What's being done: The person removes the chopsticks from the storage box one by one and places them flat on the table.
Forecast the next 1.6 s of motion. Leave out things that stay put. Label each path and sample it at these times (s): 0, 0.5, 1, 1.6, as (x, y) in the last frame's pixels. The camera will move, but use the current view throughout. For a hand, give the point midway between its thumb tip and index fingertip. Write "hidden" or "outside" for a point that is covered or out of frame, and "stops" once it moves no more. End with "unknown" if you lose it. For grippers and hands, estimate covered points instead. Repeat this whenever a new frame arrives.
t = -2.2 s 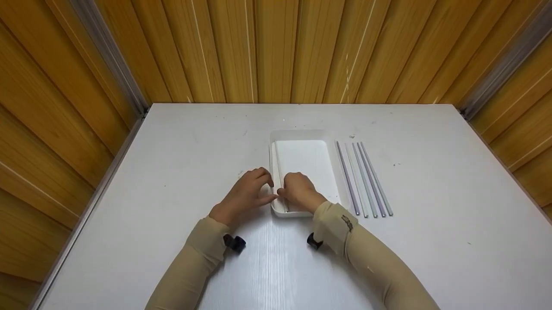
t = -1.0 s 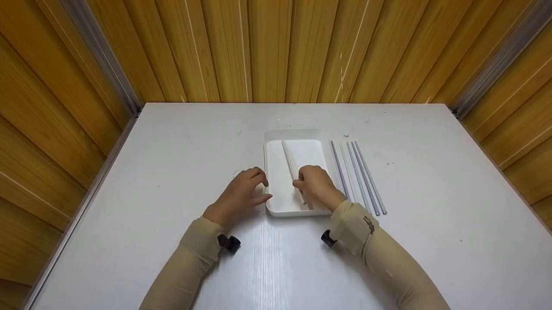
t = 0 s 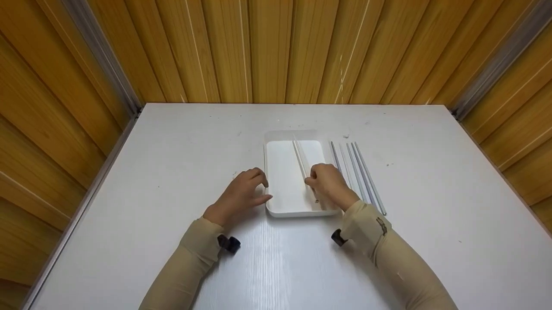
cream-white chopstick: (305, 171) (311, 170) (317, 169) hidden
right hand: (315, 184) (320, 184) (327, 183) unknown

